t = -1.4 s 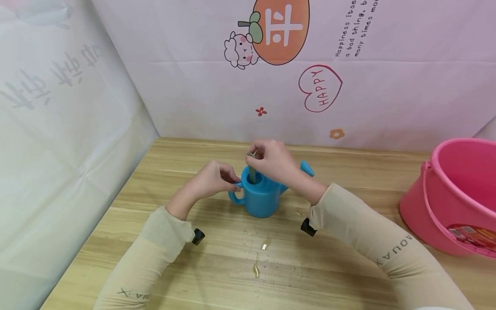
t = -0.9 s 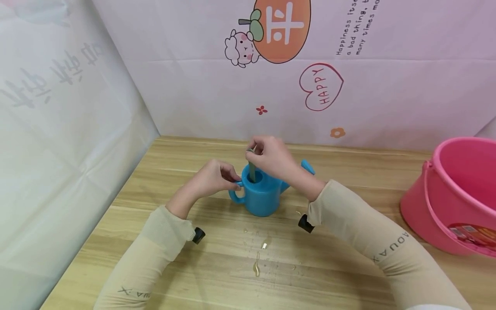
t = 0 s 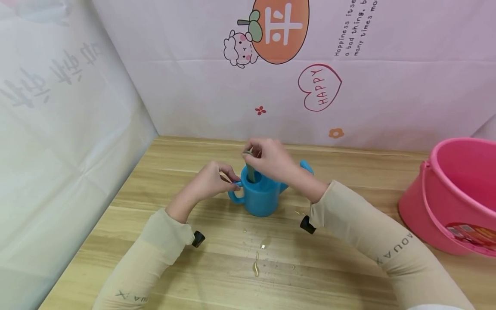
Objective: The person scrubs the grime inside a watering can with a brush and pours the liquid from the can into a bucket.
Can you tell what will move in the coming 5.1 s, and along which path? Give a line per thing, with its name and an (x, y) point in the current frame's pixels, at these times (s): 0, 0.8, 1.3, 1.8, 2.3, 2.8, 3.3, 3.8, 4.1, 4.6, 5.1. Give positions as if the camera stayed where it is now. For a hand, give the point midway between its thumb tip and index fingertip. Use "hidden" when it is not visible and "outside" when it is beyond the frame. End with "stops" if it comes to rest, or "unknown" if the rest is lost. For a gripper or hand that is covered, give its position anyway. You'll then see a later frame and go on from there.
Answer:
right hand: (249, 155) (249, 157) (251, 154) (248, 156) (246, 162) (249, 161) (249, 159) (248, 163) (246, 163) (246, 166) (249, 160)

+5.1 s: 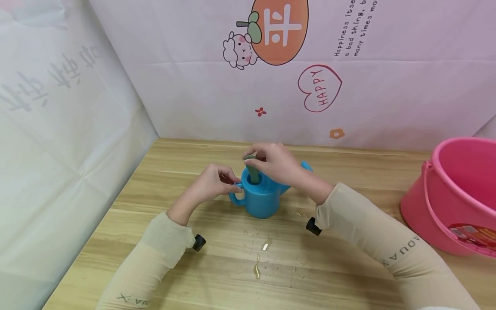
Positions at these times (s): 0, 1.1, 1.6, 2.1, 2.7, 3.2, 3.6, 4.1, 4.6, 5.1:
right hand: (249, 161) (248, 162) (247, 160) (247, 165) (245, 166) (250, 165) (248, 169) stops

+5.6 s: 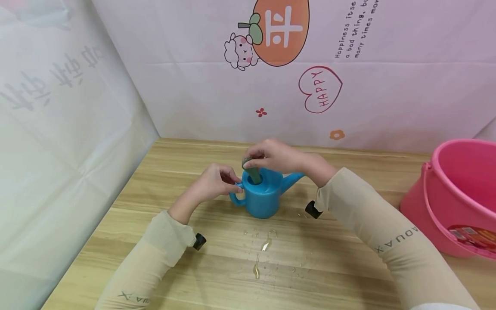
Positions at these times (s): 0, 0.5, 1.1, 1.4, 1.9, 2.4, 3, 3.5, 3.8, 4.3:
right hand: (249, 170) (253, 171) (254, 166) (256, 159) (256, 159) stops

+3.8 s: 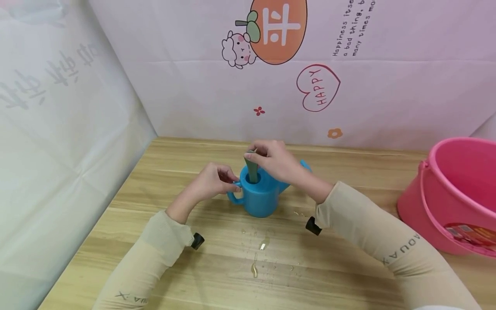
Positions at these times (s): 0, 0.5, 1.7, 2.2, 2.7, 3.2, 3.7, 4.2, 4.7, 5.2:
green-handled scrub brush: (253, 170) (254, 167) (249, 174) (249, 173) (253, 171) (253, 172) (252, 172) (250, 175) (251, 181) (252, 181)
right hand: (250, 156) (252, 155) (247, 169) (248, 167) (250, 173) (257, 177) (253, 167) (251, 175) stops

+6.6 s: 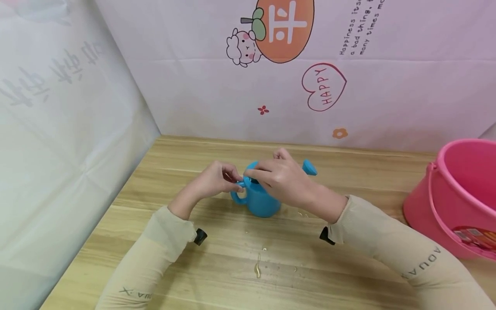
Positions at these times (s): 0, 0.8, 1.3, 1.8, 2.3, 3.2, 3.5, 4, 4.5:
green-handled scrub brush: (255, 181) (255, 179) (255, 180) (256, 181) (257, 179) (256, 179) (257, 178) (259, 171) (260, 170)
right hand: (254, 177) (255, 175) (255, 177) (255, 176) (259, 173) (258, 172) (258, 172) (260, 164) (262, 158)

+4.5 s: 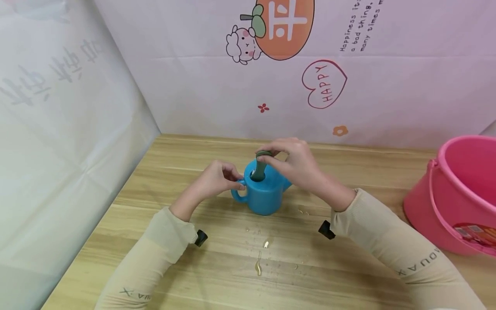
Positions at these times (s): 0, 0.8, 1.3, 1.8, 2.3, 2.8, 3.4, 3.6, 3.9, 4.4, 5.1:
green-handled scrub brush: (260, 168) (259, 168) (258, 168) (260, 168) (256, 167) (260, 167) (259, 166) (258, 165) (258, 161) (261, 153) (258, 161)
right hand: (263, 156) (258, 155) (257, 156) (259, 156) (251, 154) (257, 153) (256, 147) (255, 146) (256, 136) (263, 122) (253, 135)

